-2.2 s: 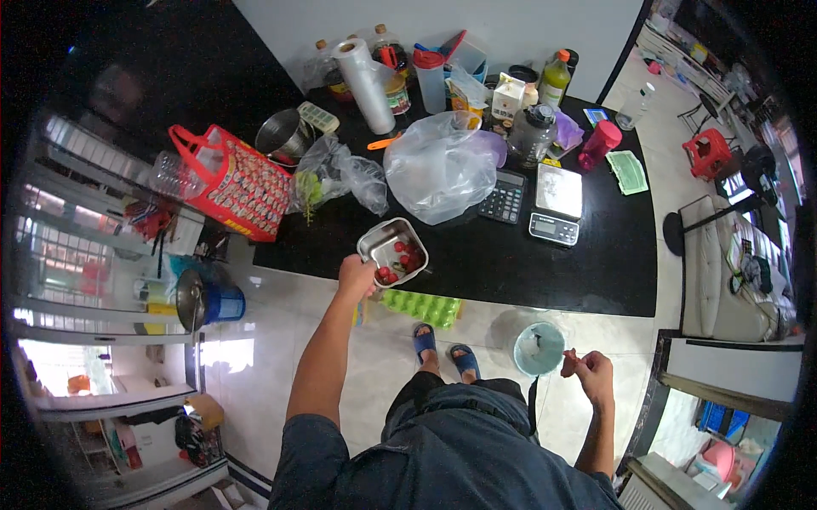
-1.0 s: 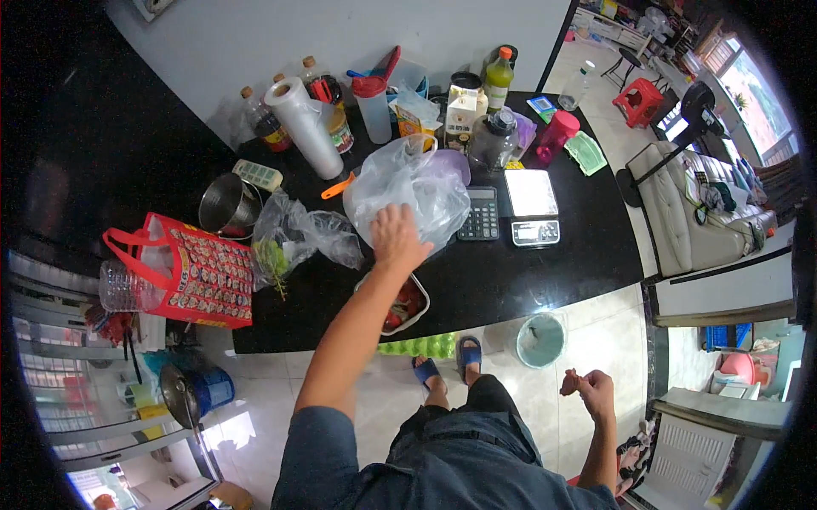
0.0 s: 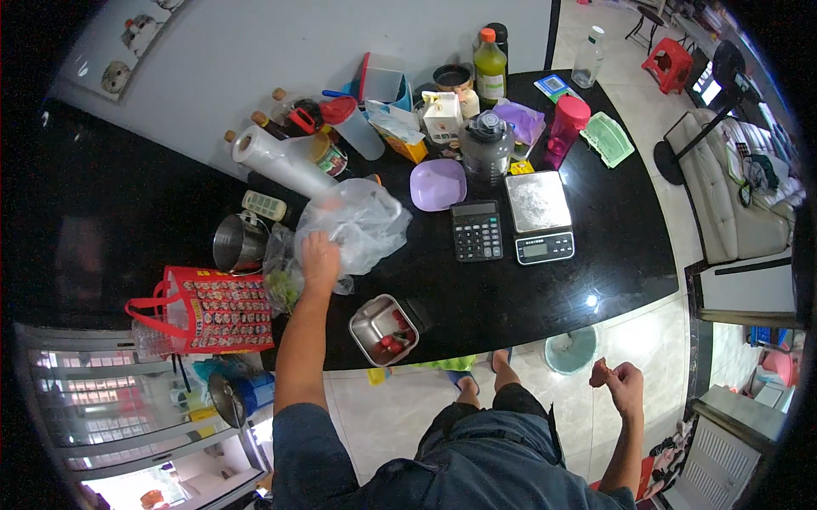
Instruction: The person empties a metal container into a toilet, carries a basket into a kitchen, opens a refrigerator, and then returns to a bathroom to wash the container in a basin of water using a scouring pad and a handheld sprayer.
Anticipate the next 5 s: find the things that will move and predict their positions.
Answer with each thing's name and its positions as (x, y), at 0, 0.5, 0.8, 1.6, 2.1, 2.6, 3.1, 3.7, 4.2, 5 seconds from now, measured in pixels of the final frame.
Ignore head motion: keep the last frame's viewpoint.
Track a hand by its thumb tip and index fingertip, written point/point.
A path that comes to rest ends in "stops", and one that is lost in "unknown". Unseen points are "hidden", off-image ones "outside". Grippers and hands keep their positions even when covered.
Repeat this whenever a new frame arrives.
square stainless steel container: (383, 330) (383, 330) (383, 330) (383, 330) (386, 328) (417, 279) (429, 206) (403, 192) (347, 201) (358, 343)
small piece of meat: (599, 372) (614, 375) (615, 374) (617, 369) (606, 363) (603, 370) (605, 376) (604, 383) (592, 384) (560, 397)
purple plastic plate: (438, 185) (438, 185) (439, 183) (423, 218) stops
red cherry tomatoes: (393, 338) (393, 338) (393, 338) (393, 338) (398, 332) (421, 279) (419, 255) (418, 228) stops
left hand: (332, 247)/(329, 242) (359, 244)/(357, 229) (421, 232)/(418, 213) (376, 304)/(378, 294) (396, 362)/(394, 355) (419, 309)/(412, 309) (397, 216)/(411, 215) (374, 214)/(385, 199) (321, 232)/(329, 212) (366, 380)/(363, 379)
right hand: (605, 363)/(613, 379) (621, 372)/(626, 382) (623, 375)/(625, 383) (627, 368)/(630, 374) (618, 360)/(624, 369) (616, 369)/(619, 377) (619, 375)/(621, 382) (617, 380)/(620, 388) (599, 377)/(606, 388) (576, 395)/(579, 399)

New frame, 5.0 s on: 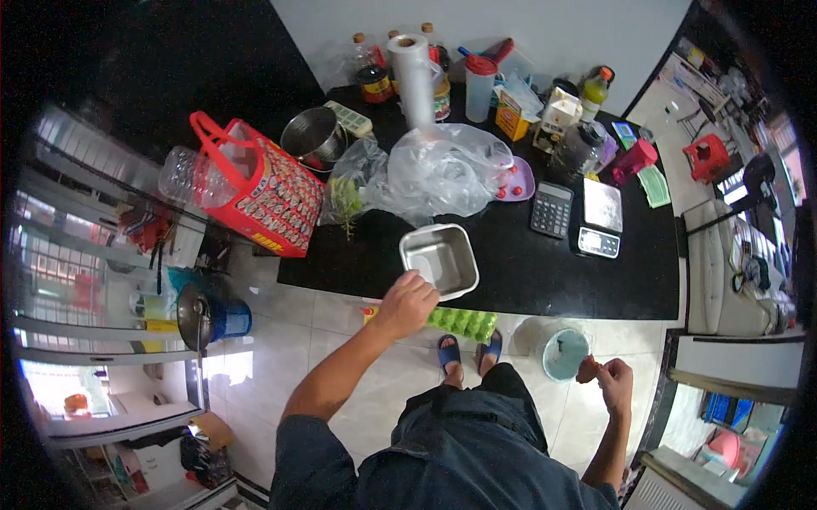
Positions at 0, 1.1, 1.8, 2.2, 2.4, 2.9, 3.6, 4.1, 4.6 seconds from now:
square stainless steel container: (439, 261) (462, 258) stops
small piece of meat: (587, 370) (591, 370) (501, 366) (384, 365) (321, 361) (253, 325) (216, 279) (212, 274) (193, 285)
left hand: (431, 303)/(428, 302) (472, 298)/(466, 284) (398, 466)/(400, 467) (367, 479)/(369, 480) (337, 471)/(339, 476) (317, 467)/(320, 467) (261, 420)/(265, 420) (217, 358)/(221, 357) (194, 339)/(197, 338)
right hand: (602, 369)/(603, 374) (598, 363)/(603, 366) (508, 362)/(514, 361) (386, 362)/(397, 356) (322, 359)/(331, 351) (254, 326)/(262, 317) (216, 278)/(223, 272) (206, 275)/(222, 273) (191, 282)/(196, 278)

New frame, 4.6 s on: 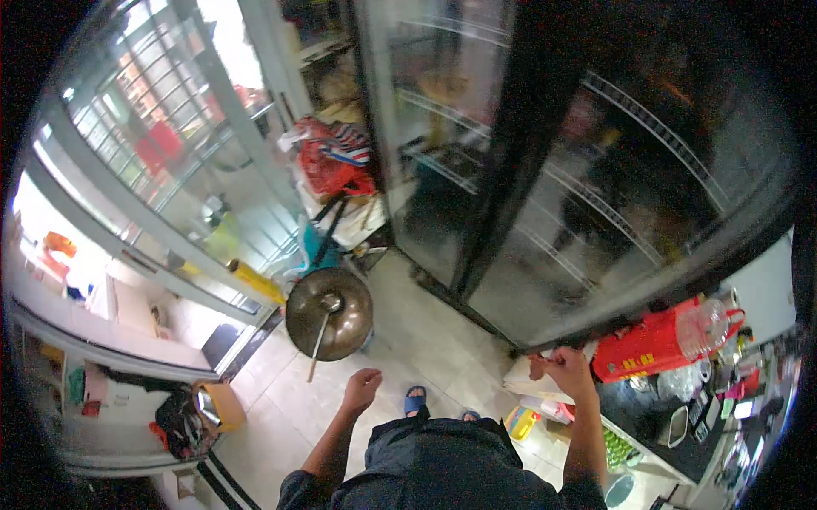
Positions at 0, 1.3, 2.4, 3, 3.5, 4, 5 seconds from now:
small piece of meat: (536, 367) (567, 426) (527, 465) (516, 482) (511, 482) (481, 401) (461, 218)
glass refrigerator door: (606, 204) (606, 204) (608, 210) (606, 214) (611, 220) (641, 231) (705, 304)
left hand: (379, 378)/(378, 374) (431, 346)/(431, 339) (502, 190)/(497, 203) (503, 179)/(496, 199) (485, 215)/(477, 230) (474, 293)/(458, 305) (462, 380)/(476, 361)
right hand: (544, 366)/(553, 365) (568, 421)/(568, 431) (540, 465)/(533, 476) (525, 484)/(521, 494) (523, 476)/(511, 490) (486, 410)/(496, 416) (475, 207)/(475, 223)

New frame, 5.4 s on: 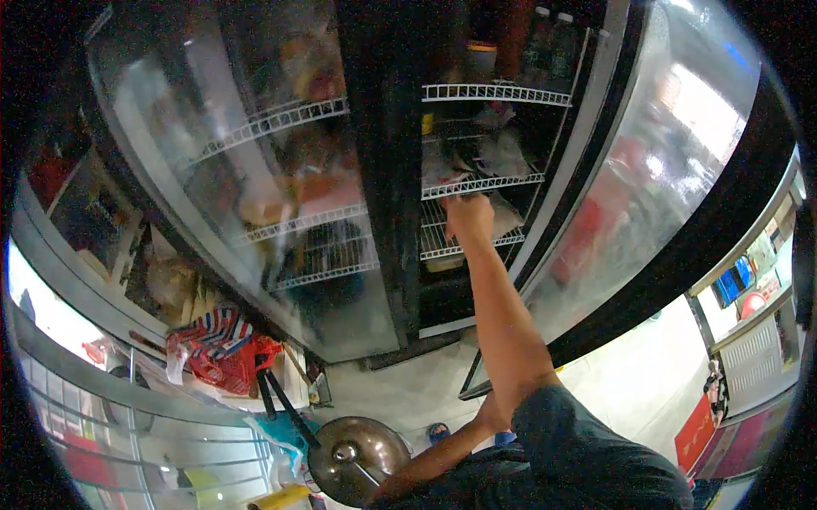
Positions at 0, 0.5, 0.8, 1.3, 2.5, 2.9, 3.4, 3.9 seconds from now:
small piece of meat: (449, 222) (437, 154) (425, 168) (440, 163) hidden hidden hidden hidden
glass refrigerator door: (645, 191) (653, 194) (653, 194) (653, 194) (485, 166) (534, 179) (564, 186) (564, 186)
left hand: (531, 413)/(531, 377) (525, 410)/(529, 388) (520, 407)/(528, 387) (525, 409)/(529, 381) (411, 290)/(400, 280) (436, 331)/(422, 318) (523, 384)/(518, 382) (622, 290)/(615, 291)
right hand: (452, 196)/(461, 208) (438, 132)/(439, 138) (426, 153)/(425, 157) (441, 141)/(436, 147) (550, 404)/(550, 400) (571, 494)/(571, 496) (611, 473)/(606, 474) (632, 454)/(625, 459)

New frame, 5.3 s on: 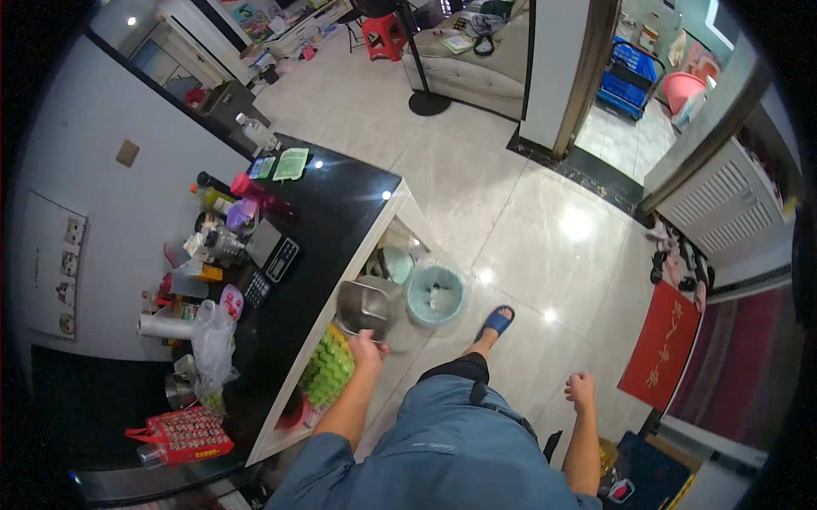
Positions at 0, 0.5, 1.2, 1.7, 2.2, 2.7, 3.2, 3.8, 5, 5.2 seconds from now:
square stainless steel container: (366, 307) (557, 174) (593, 119) (626, 88) (644, 66) (657, 52) (657, 48) (674, 63) (666, 53) (665, 55)
left hand: (369, 327)/(373, 331) (540, 194)/(543, 197) (586, 131)/(586, 135) (618, 93)/(618, 96) (637, 69)/(638, 73) (652, 56)/(652, 59) (652, 50)/(652, 52) (669, 68)/(666, 71) (655, 80)/(649, 82) (654, 81)/(648, 83)
right hand: (573, 379)/(571, 380) (574, 416)/(573, 418) (682, 231)/(679, 233) (660, 234)/(659, 234) (677, 185)/(675, 186) (679, 159)/(676, 161) (681, 143)/(679, 146) (682, 69)/(681, 74) (674, 61)/(675, 63) (674, 63)/(675, 65)

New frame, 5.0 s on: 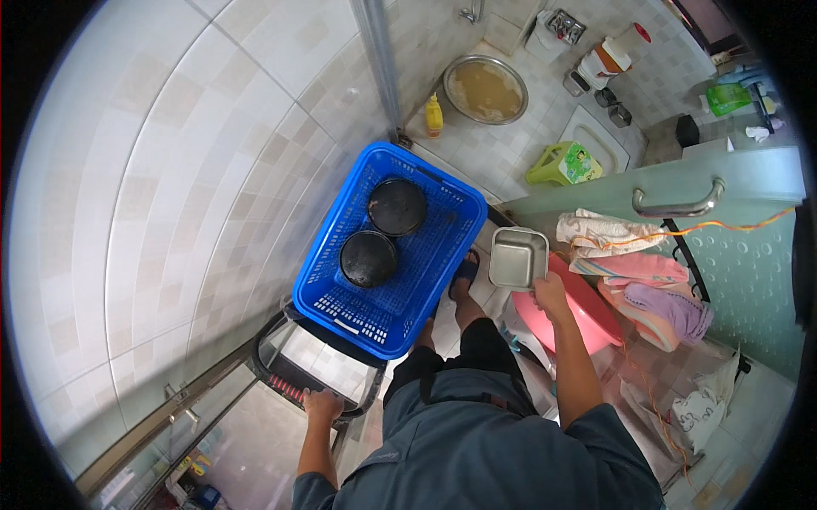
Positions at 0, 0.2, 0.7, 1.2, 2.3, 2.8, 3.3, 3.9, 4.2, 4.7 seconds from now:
square stainless steel container: (518, 258) (523, 247) (522, 227) (553, 152) (618, 117) (602, 158) (579, 142) (600, 94) (575, 71) (546, 73)
blue basket cart: (389, 249) (390, 247) (386, 247) (435, 149) stops
left hand: (342, 397)/(327, 396) (337, 401)/(322, 399) (328, 408)/(321, 403) (385, 294)/(372, 291) (395, 128)/(390, 133) (429, 77)/(424, 84) (417, 94)/(414, 101) (464, 76)/(462, 85) (500, 100)/(497, 108) (547, 121)/(539, 123)
right hand: (537, 278)/(534, 282) (544, 266)/(542, 271) (546, 245)/(544, 249) (566, 183)/(560, 184) (609, 133)/(602, 132) (592, 169)/(586, 166) (579, 155)/(574, 157) (599, 103)/(599, 109) (588, 81)/(588, 86) (561, 81)/(563, 83)

